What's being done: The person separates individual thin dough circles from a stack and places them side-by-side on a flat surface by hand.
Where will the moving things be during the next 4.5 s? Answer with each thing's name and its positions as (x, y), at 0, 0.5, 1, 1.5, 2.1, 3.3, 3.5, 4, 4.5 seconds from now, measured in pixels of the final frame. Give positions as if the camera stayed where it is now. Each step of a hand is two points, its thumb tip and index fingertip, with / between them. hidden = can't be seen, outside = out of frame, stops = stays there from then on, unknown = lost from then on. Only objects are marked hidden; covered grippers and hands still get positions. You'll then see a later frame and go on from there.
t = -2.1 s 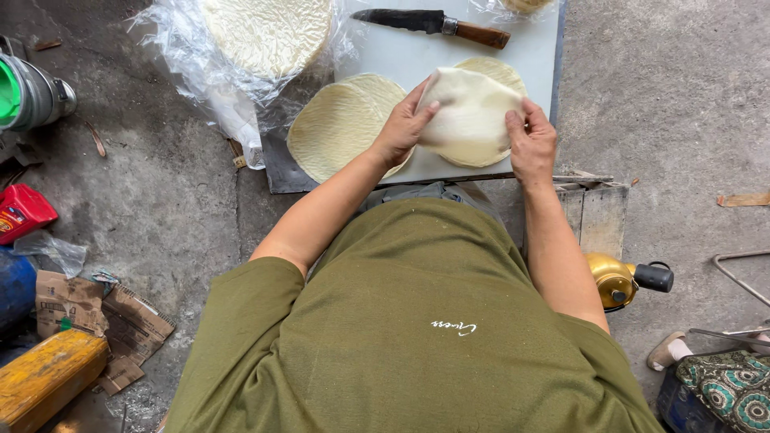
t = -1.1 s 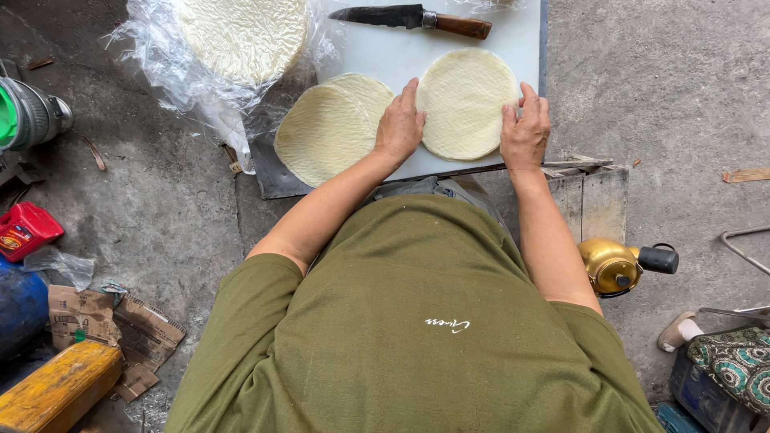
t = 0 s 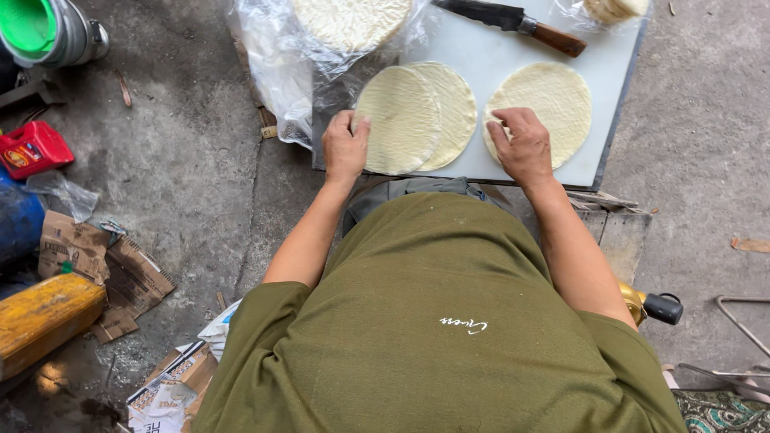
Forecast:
thin round dough sheet: hidden hidden hidden hidden (434, 106) (462, 133) (470, 131) (515, 122) (524, 123)
left hand: (367, 117)/(357, 113) (382, 114)/(391, 115) (406, 132)/(404, 121) (390, 122)/(394, 118) (358, 123)/(381, 116) (373, 108)/(381, 106) (362, 110)/(368, 106) (352, 110)/(355, 104) (348, 109)/(351, 103)
right hand: (489, 124)/(494, 114) (402, 133)/(400, 125) (411, 130)/(408, 129) (435, 105)/(427, 109) (430, 116)/(426, 113) (483, 110)/(478, 113) (502, 110)/(498, 112) (552, 116)/(548, 115) (563, 124)/(568, 128)

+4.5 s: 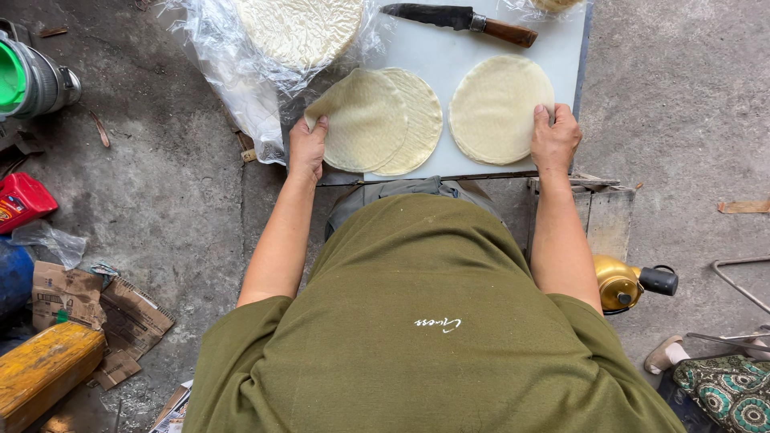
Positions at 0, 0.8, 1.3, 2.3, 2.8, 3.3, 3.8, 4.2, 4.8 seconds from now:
thin round dough sheet: (500, 109) (502, 108) (520, 103) (498, 102) (495, 87) (499, 93) (503, 99) (504, 104) (505, 106)
right hand: (540, 106)/(545, 109) (541, 108)/(543, 114) (574, 92)/(567, 86) (480, 147)/(477, 135) (508, 110)/(505, 110) (557, 73)/(548, 81) (486, 147)/(483, 135) stops

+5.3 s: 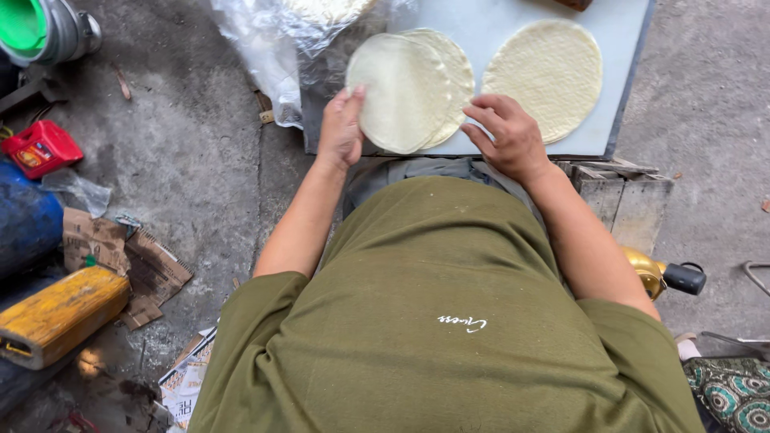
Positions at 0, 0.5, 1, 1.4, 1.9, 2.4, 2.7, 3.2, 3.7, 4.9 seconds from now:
thin round dough sheet: (395, 93) (392, 72) (405, 86) (414, 92) (417, 82) (413, 91) (416, 89) (407, 100) (420, 94) (402, 117)
left hand: (361, 88)/(372, 84) (392, 99)/(395, 79) (419, 117)/(414, 86) (413, 106)/(414, 76) (420, 110)/(413, 90) (398, 93)/(402, 95) (404, 100)/(402, 102) (404, 86)/(407, 86) (403, 89)/(407, 84) (388, 89)/(397, 85)
right hand: (463, 128)/(466, 112) (405, 123)/(405, 104) (425, 90)/(420, 87) (421, 104)/(418, 85) (424, 96)/(424, 73) (436, 89)/(436, 77) (430, 92)/(433, 87) (430, 102)/(421, 90) (439, 85)/(434, 71) (444, 75)/(439, 74)

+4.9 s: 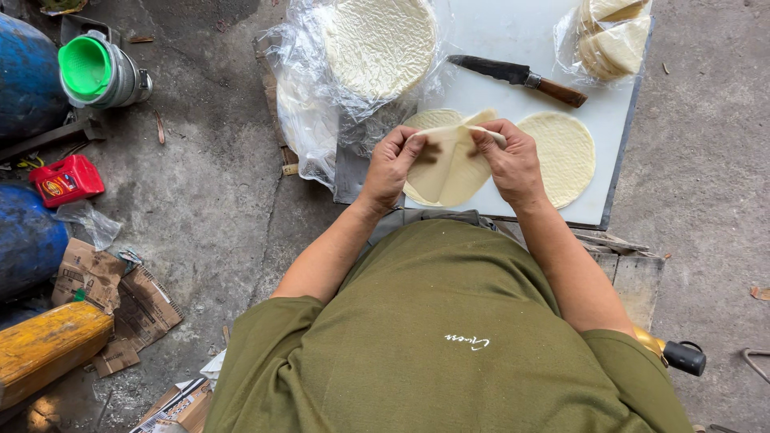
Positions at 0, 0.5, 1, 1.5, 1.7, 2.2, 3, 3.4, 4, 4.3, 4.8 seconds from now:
thin round dough sheet: (474, 156) (478, 156) (467, 164) (472, 152) (471, 156) (465, 165) (506, 157) (532, 166) (588, 140) (587, 106) (541, 156)
thin round dough sheet: (433, 162) (432, 160) (443, 163) (445, 151) (449, 155) (446, 166) (425, 141) (415, 154) stops
left hand: (425, 138)/(432, 137) (422, 128)/(428, 133) (451, 148)/(448, 143) (451, 153)/(443, 138) (444, 139)/(444, 142) (446, 154)/(443, 146) (396, 129)/(389, 133) (390, 131)/(381, 131) (383, 131)/(377, 130) stops
right hand: (473, 133)/(467, 132) (488, 136)/(483, 131) (461, 143)/(462, 139) (478, 146)/(478, 144) (481, 143)/(478, 141) (464, 150)/(468, 134) (543, 132)/(535, 145) (565, 150)/(565, 157) (620, 130)/(616, 139) (579, 134)/(583, 139) (510, 191)/(508, 177)

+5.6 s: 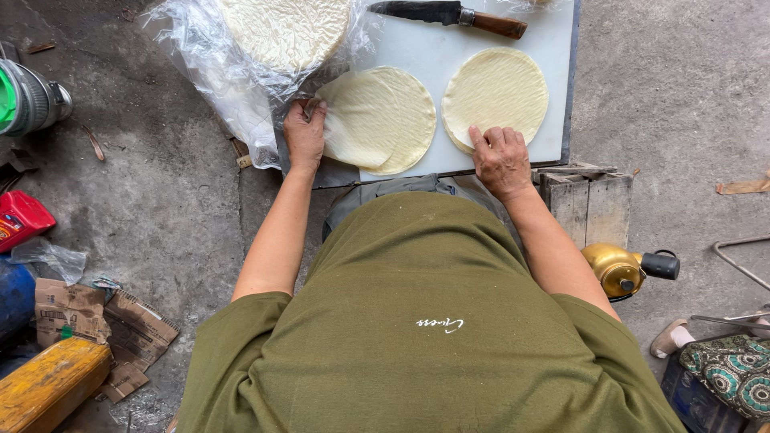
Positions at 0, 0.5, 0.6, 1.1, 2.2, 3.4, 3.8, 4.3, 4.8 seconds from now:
thin round dough sheet: (360, 118) (364, 124) (388, 120) (501, 69) (493, 95) (493, 103) (489, 102) (496, 100) (496, 100)
left hand: (323, 103)/(318, 104) (360, 114)/(357, 112) (390, 133)/(389, 128) (458, 68)/(458, 66) (455, 139)/(463, 128) (453, 86)/(444, 77) (450, 86)/(442, 78) (396, 92)/(384, 64) (375, 90)/(373, 82)
right hand: (480, 147)/(473, 126) (452, 151)/(464, 122) (445, 147)/(460, 102) (525, 67)/(524, 60) (517, 138)/(508, 121) (531, 84)/(540, 75) (527, 83)/(536, 77) (500, 99)/(507, 89) (428, 123)/(432, 100)

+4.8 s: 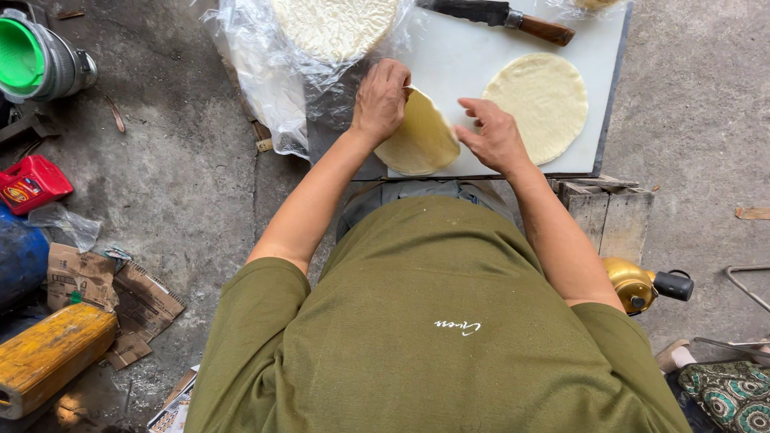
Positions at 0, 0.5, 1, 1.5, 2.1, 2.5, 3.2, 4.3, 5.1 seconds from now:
thin stack of round dough sheets: (416, 132) (399, 118) (389, 120) (381, 120) (387, 120) (390, 123) (391, 135) (398, 131) (401, 126)
left hand: (405, 87)/(405, 79) (421, 111)/(427, 115) (420, 109)/(425, 112) (414, 104)/(419, 111) (419, 111)/(414, 116) (424, 120)/(412, 126) (395, 111)/(399, 103) (414, 114)/(410, 102) (408, 119)/(409, 116)
right hand: (457, 125)/(462, 102) (433, 116)/(433, 105) (432, 114)/(431, 110) (424, 125)/(424, 119) (432, 114)/(435, 116) (422, 105)/(428, 103) (409, 127)/(414, 126) (415, 118)/(423, 94) (424, 97)/(424, 96)

